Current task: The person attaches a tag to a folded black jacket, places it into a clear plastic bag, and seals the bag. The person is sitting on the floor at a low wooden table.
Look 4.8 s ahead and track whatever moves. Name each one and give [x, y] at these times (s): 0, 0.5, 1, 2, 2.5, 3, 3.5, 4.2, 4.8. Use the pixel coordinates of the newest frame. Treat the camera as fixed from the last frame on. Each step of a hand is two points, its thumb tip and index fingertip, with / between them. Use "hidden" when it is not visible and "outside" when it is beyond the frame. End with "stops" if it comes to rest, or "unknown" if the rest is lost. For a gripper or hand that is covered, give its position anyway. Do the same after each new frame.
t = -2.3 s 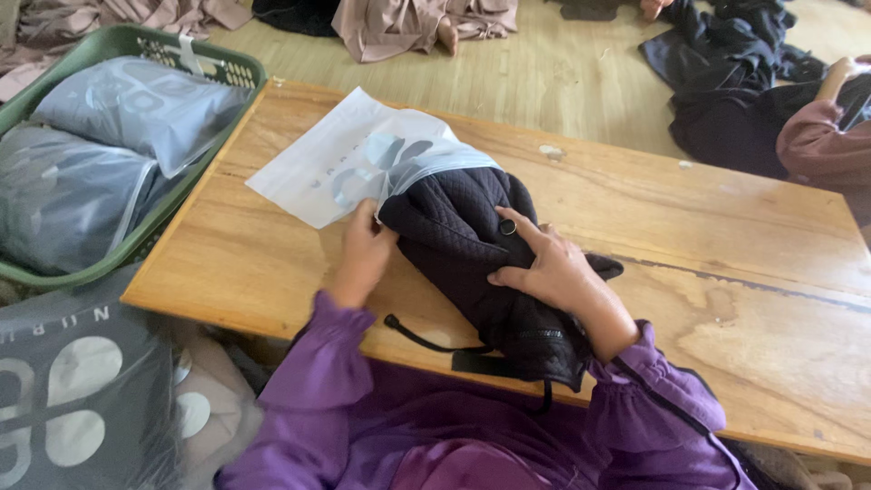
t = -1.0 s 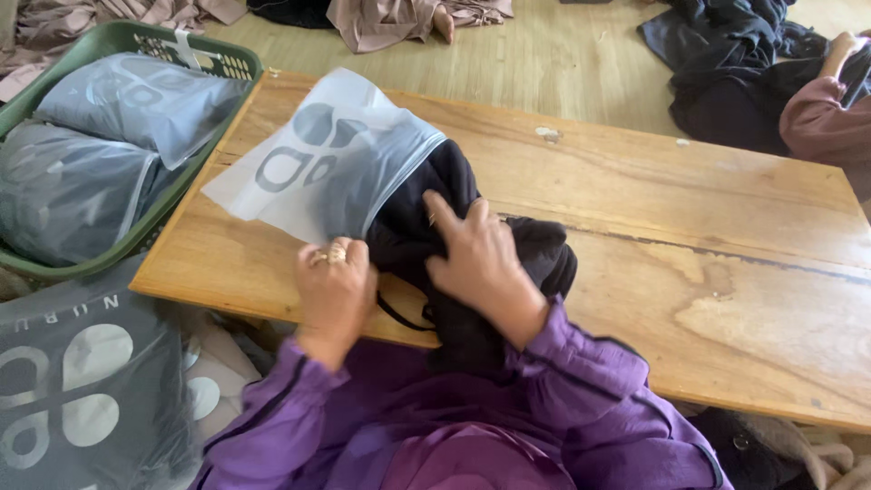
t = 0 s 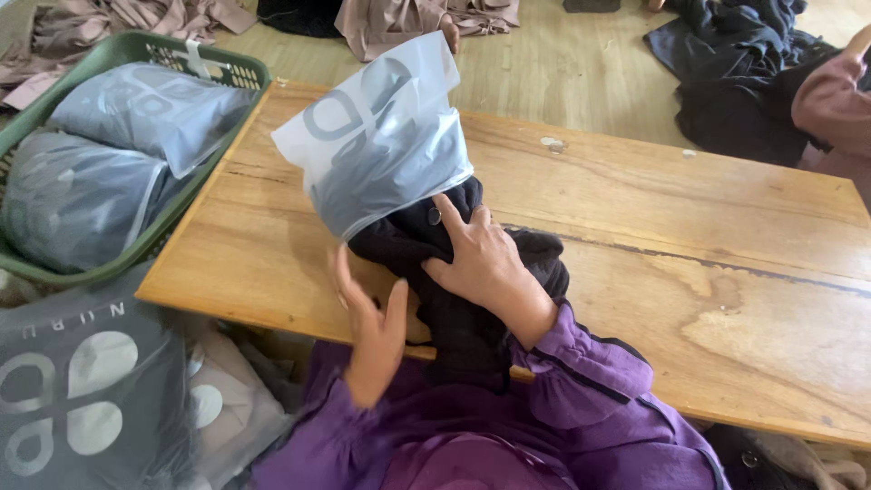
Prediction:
folded black jacket: [438, 245] [433, 251] [445, 252] [475, 265] [477, 265] [479, 259] [488, 244] [546, 261] [591, 285]
frosted plastic zip bag with logo: [378, 139] [391, 135] [407, 136] [412, 163] [428, 149] [416, 163] [433, 150] [532, 144] [604, 167]
left hand: [404, 280]/[351, 244] [438, 268]/[436, 262] [441, 266]/[434, 259] [543, 412]/[482, 310] [403, 253]/[392, 244] [444, 274]/[438, 269] [496, 250]/[498, 241] [503, 251]/[492, 203] [552, 249]/[566, 238]
right hand: [434, 266]/[446, 187] [483, 230]/[502, 195] [487, 236]/[496, 248] [473, 302]/[505, 208] [480, 292]/[512, 205] [474, 287]/[507, 206] [479, 262]/[496, 223] [564, 278]/[581, 227] [611, 306]/[611, 280]

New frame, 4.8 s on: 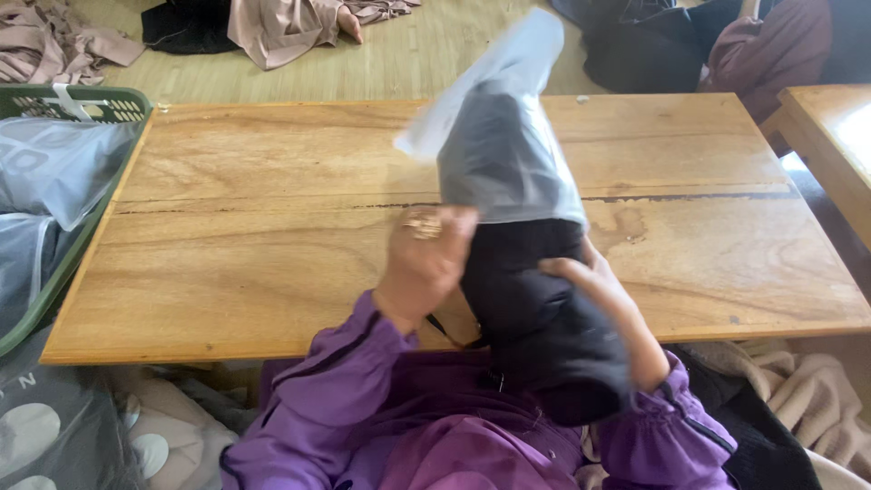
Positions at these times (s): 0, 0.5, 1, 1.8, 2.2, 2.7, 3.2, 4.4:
folded black jacket: [524, 248] [565, 263] [550, 272] [477, 229] [453, 220] [449, 220] [361, 215] [362, 219]
frosted plastic zip bag with logo: [501, 129] [562, 134] [546, 157] [448, 187] [436, 187] [441, 197] [338, 201] [354, 216]
left hand: [463, 224]/[472, 209] [486, 248]/[475, 215] [490, 253]/[498, 238] [451, 318]/[448, 314] [432, 311]/[424, 306] [442, 328]/[432, 324] [400, 313]/[373, 289] [448, 284]/[446, 271]
right hand: [545, 264]/[543, 238] [589, 285]/[584, 266] [570, 289]/[570, 266] [475, 220]/[505, 164] [495, 296]/[490, 260] [482, 321]/[523, 261] [412, 270]/[412, 224] [410, 283]/[402, 254]

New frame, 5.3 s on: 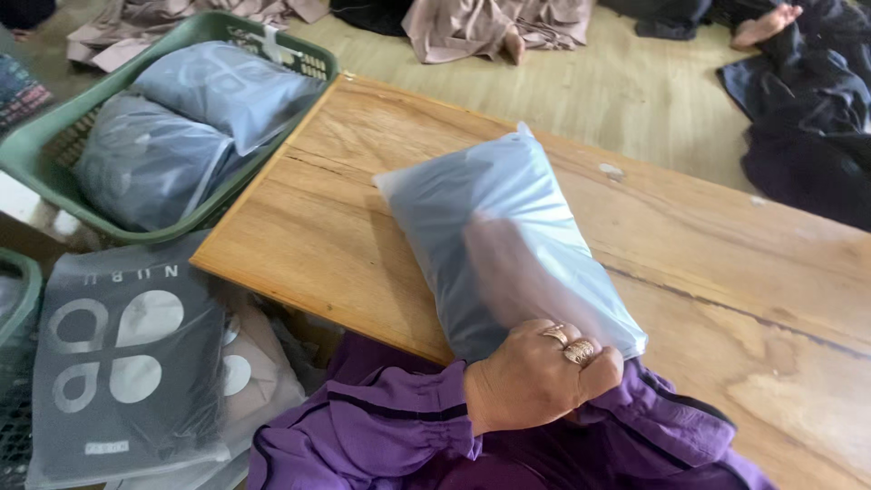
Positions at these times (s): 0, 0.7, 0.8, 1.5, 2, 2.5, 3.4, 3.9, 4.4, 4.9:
folded black jacket: [501, 252] [473, 264] [472, 264] [498, 260] [499, 267] [495, 277] [542, 217] [563, 263] [577, 273] [574, 305]
frosted plastic zip bag with logo: [501, 252] [473, 262] [473, 263] [492, 263] [493, 265] [491, 273] [539, 199] [556, 252] [574, 256] [567, 286]
left hand: [594, 374]/[604, 360] [605, 371]/[602, 360] [610, 379]/[601, 371] [455, 196]/[428, 155] [460, 194]/[439, 157] [429, 199]/[368, 173] [507, 281]/[513, 223] [566, 323]/[577, 281] [545, 327]/[542, 319] [532, 361]/[542, 351]
right hand: [495, 281]/[480, 245] [424, 275]/[419, 252] [410, 276]/[392, 241] [450, 356]/[436, 314] [563, 310]/[560, 299] [563, 334]/[572, 300] [566, 251]/[548, 222] [621, 371]/[609, 350] [574, 380]/[600, 361] [525, 357]/[526, 323]

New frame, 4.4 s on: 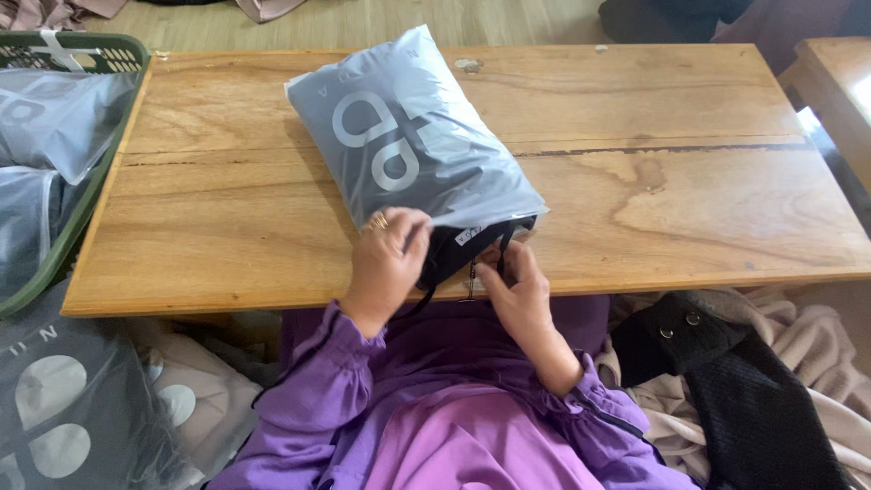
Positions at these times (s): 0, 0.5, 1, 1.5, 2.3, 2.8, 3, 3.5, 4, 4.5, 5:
folded black jacket: [415, 157] [397, 177] [385, 180] [397, 171] [394, 168] [417, 165] [417, 165] [417, 165] [407, 160] [418, 161] [418, 161]
frosted plastic zip bag with logo: [411, 143] [400, 167] [398, 181] [403, 173] [396, 174] [417, 171] [417, 171] [409, 150] [401, 150] [416, 151] [412, 152]
left hand: [432, 229]/[427, 222] [423, 262]/[426, 247] [392, 317]/[375, 294] [388, 316]/[389, 318] [454, 206]/[435, 152] [454, 211]/[435, 156] [478, 286]/[479, 226] [451, 202]/[447, 201] [470, 186]/[466, 182] [463, 198]/[457, 197] [459, 211]/[463, 203]
right hand: [483, 268]/[499, 243] [422, 263]/[412, 231] [393, 299]/[366, 261] [385, 273]/[374, 246] [405, 129]/[397, 112] [532, 152]/[524, 137] [535, 257]/[537, 251] [604, 281]/[592, 265] [446, 184]/[441, 171] [502, 328]/[511, 311] [538, 260]/[532, 241]

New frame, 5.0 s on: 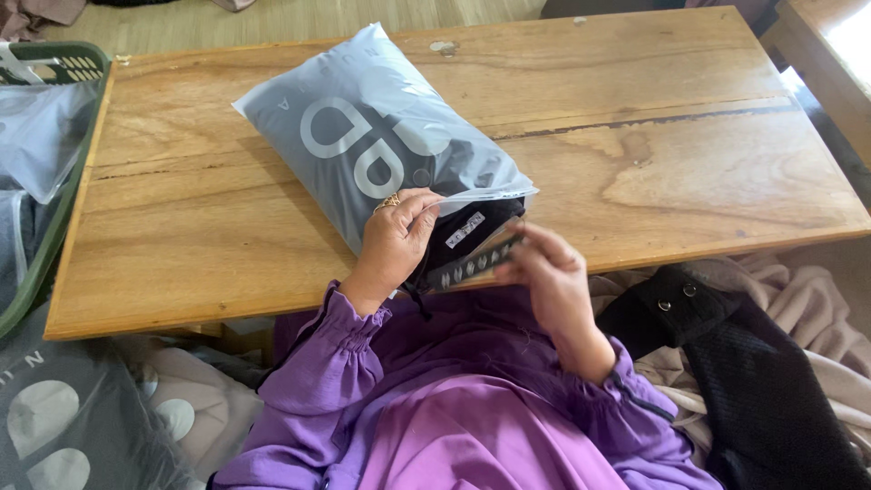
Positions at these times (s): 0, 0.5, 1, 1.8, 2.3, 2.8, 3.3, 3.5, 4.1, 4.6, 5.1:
folded black jacket: [388, 161] [388, 161] [400, 171] [397, 162] [397, 162] [397, 162] [397, 162] [397, 162] [410, 169] [398, 182] [389, 162]
frosted plastic zip bag with logo: [384, 150] [386, 157] [393, 171] [396, 156] [394, 159] [394, 159] [394, 159] [394, 159] [408, 167] [396, 180] [389, 162]
left hand: [437, 208]/[440, 200] [459, 245]/[468, 211] [464, 265]/[476, 228] [444, 234]/[447, 205] [450, 249]/[454, 211] [453, 256]/[453, 215] [449, 255]/[448, 216] [436, 238]/[448, 204] [457, 268]/[468, 230] [448, 277]/[460, 242] [371, 305]/[378, 307]
right hand: [522, 252]/[515, 232] [523, 235]/[522, 219] [439, 229]/[426, 211] [450, 307]/[453, 293] [461, 313]/[460, 303] [417, 351]/[420, 342] [577, 309]/[560, 295] [446, 295]/[451, 292] [455, 305]/[452, 275] [455, 272]/[451, 227] [570, 224]/[566, 216]

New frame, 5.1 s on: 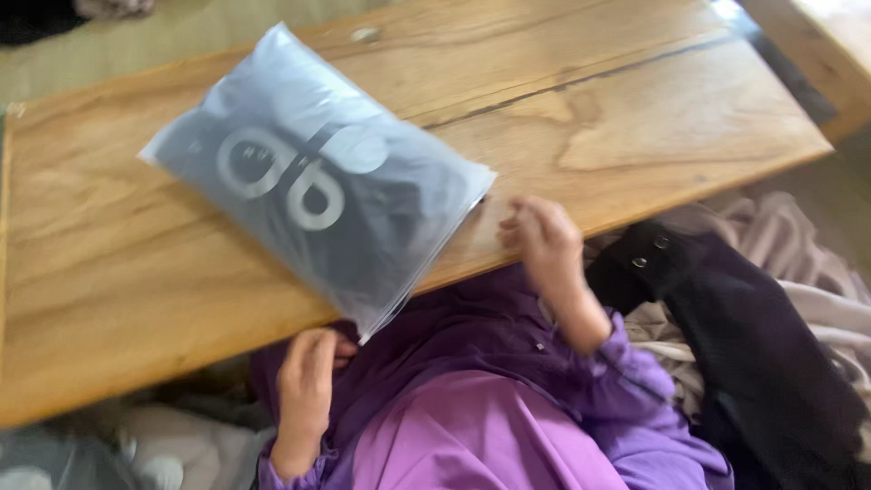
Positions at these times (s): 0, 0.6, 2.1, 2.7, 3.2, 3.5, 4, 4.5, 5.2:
folded black jacket: [320, 180] [320, 171] [330, 178] [332, 179] [334, 178] [335, 177] [333, 177] [338, 184] [340, 188]
frosted plastic zip bag with logo: [320, 180] [320, 171] [330, 178] [332, 179] [334, 178] [335, 177] [333, 177] [338, 184] [340, 188]
left hand: [334, 334]/[343, 331] [369, 326]/[373, 324] [388, 323]/[397, 316] [392, 328]/[404, 318] [395, 328]/[407, 322] [396, 331]/[406, 326] [393, 331]/[404, 327] [394, 338]/[406, 335] [395, 342]/[406, 338]
right hand: [519, 210]/[514, 201] [500, 181]/[503, 190] [395, 341]/[388, 325] [404, 341]/[399, 324] [407, 332]/[397, 321] [423, 328]/[421, 326] [413, 327]/[414, 317] [408, 348]/[399, 333] [407, 350]/[400, 336]

